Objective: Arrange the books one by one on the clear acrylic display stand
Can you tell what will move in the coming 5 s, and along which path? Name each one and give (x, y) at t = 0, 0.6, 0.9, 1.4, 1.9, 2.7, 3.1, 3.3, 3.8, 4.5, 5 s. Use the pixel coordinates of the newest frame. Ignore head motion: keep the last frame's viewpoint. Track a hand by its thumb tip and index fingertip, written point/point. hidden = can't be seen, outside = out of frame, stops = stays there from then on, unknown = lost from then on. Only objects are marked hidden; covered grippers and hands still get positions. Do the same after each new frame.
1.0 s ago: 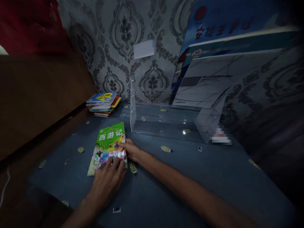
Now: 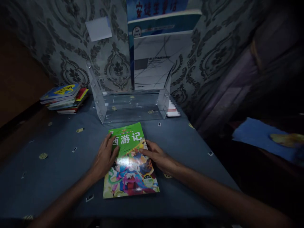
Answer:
green Journey to the West book: (129, 157) (158, 157) (159, 154) (157, 154) (157, 157) (155, 155) (153, 155) (155, 154) (156, 157) (157, 153) (157, 148)
left hand: (116, 146)/(116, 137) (141, 138)/(141, 131) (138, 140)/(140, 129) (137, 141)/(140, 131) (138, 139)/(139, 132) (144, 139)/(143, 130) (167, 150)/(168, 139) (184, 187)/(188, 170) (175, 193)/(195, 189) (179, 198)/(196, 189) (131, 180)/(144, 181)
right hand: (137, 149)/(136, 145) (160, 138)/(151, 133) (141, 142)/(136, 130) (153, 133)/(150, 123) (156, 129)/(151, 122) (161, 122)/(154, 118) (160, 123)/(153, 119) (160, 124)/(153, 119) (156, 131)/(151, 125) (145, 133)/(140, 127) (175, 151)/(174, 138)

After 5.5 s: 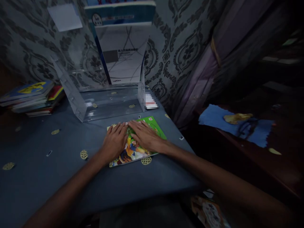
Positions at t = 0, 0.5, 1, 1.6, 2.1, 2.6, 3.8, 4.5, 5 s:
left hand: (126, 135)/(128, 126) (122, 135)/(124, 126) (122, 135)/(123, 126) (122, 135)/(123, 126) (123, 135)/(123, 126) (135, 119)/(128, 122) (134, 159)/(125, 162) (138, 161)/(133, 145) (142, 152)/(140, 132)
right hand: (131, 134)/(126, 124) (145, 126)/(141, 118) (151, 137)/(145, 130) (113, 194)/(111, 167) (147, 163)/(140, 149) (143, 166)/(135, 162) unknown

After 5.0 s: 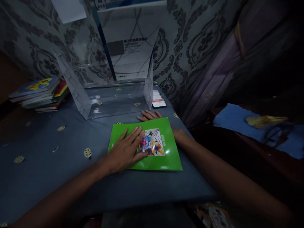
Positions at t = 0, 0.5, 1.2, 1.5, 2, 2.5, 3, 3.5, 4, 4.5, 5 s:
green Journey to the West book: (144, 143) (144, 145) (142, 146) (140, 142) (137, 142) (136, 145) (137, 144) (138, 141) (138, 142) (135, 142) (135, 144)
left hand: (147, 154)/(146, 132) (141, 147)/(139, 132) (154, 178)/(159, 150) (151, 169)/(152, 143) (110, 135)/(114, 130) (111, 136)/(113, 130) (150, 142)/(154, 133) (167, 160)/(177, 157) (118, 125)/(122, 119) (116, 124)/(121, 120) (115, 130)/(115, 120)
right hand: (144, 129)/(138, 118) (155, 129)/(150, 118) (158, 130)/(154, 123) (151, 124)/(148, 120) (111, 148)/(109, 131) (149, 133)/(149, 121) (160, 125)/(154, 113) (160, 126)/(153, 116) (142, 135)/(135, 132) (111, 161)/(100, 162) (138, 136)/(132, 133)

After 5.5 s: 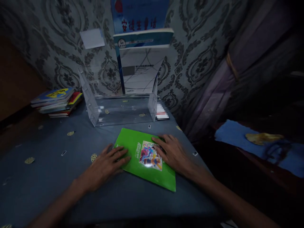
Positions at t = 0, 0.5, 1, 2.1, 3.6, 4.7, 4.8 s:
green Journey to the West book: (144, 156) (139, 163) (138, 162) (136, 159) (135, 156) (128, 131) (128, 124)
left hand: (123, 169)/(130, 158) (119, 144)/(121, 138) (120, 143)/(122, 137) (155, 203)/(160, 180) (134, 189)/(136, 170) (107, 127)/(110, 126) (100, 109)/(108, 116)
right hand: (155, 145)/(151, 139) (129, 148)/(123, 149) (137, 131)/(132, 127) (139, 138)/(134, 128) (155, 201)/(145, 167) (151, 127)/(144, 128) (153, 112)/(142, 119)

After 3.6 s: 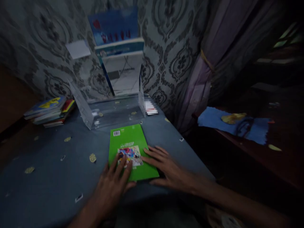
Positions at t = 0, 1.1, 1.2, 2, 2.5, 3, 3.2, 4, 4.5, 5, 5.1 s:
green Journey to the West book: (130, 151) (118, 127) (117, 121) (119, 154) (122, 152) (123, 153) (124, 152) (124, 152) (126, 148) (124, 154) (125, 153)
left hand: (131, 180)/(131, 163) (100, 126)/(104, 126) (92, 111)/(100, 117) (121, 121)/(122, 126) (140, 145)/(138, 134) (140, 145)/(138, 138) (139, 144)/(137, 137) (136, 142)/(137, 138) (137, 154)/(136, 147) (130, 186)/(135, 164) (133, 185)/(136, 164)
right hand: (151, 186)/(139, 158) (136, 120)/(132, 123) (133, 107)/(129, 115) (138, 128)/(135, 132) (139, 131)/(140, 135) (152, 124)/(150, 125) (154, 125)/(150, 124) (158, 124)/(151, 118) (147, 138)/(143, 135) (129, 135)/(126, 131) (130, 135)/(126, 130)

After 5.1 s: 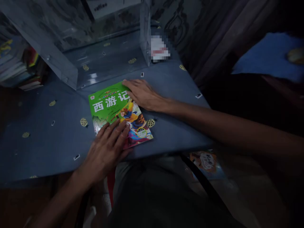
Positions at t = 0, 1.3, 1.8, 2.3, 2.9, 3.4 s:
left hand: (130, 146)/(132, 127) (138, 142)/(137, 130) (124, 132)/(126, 123) (104, 108)/(104, 99) (102, 109)/(104, 100) (96, 106)/(93, 96)
right hand: (125, 93)/(120, 87) (152, 127)/(140, 127) (145, 139)/(139, 140) (119, 97)/(114, 88) (126, 132)/(122, 110) (126, 129)/(123, 105)

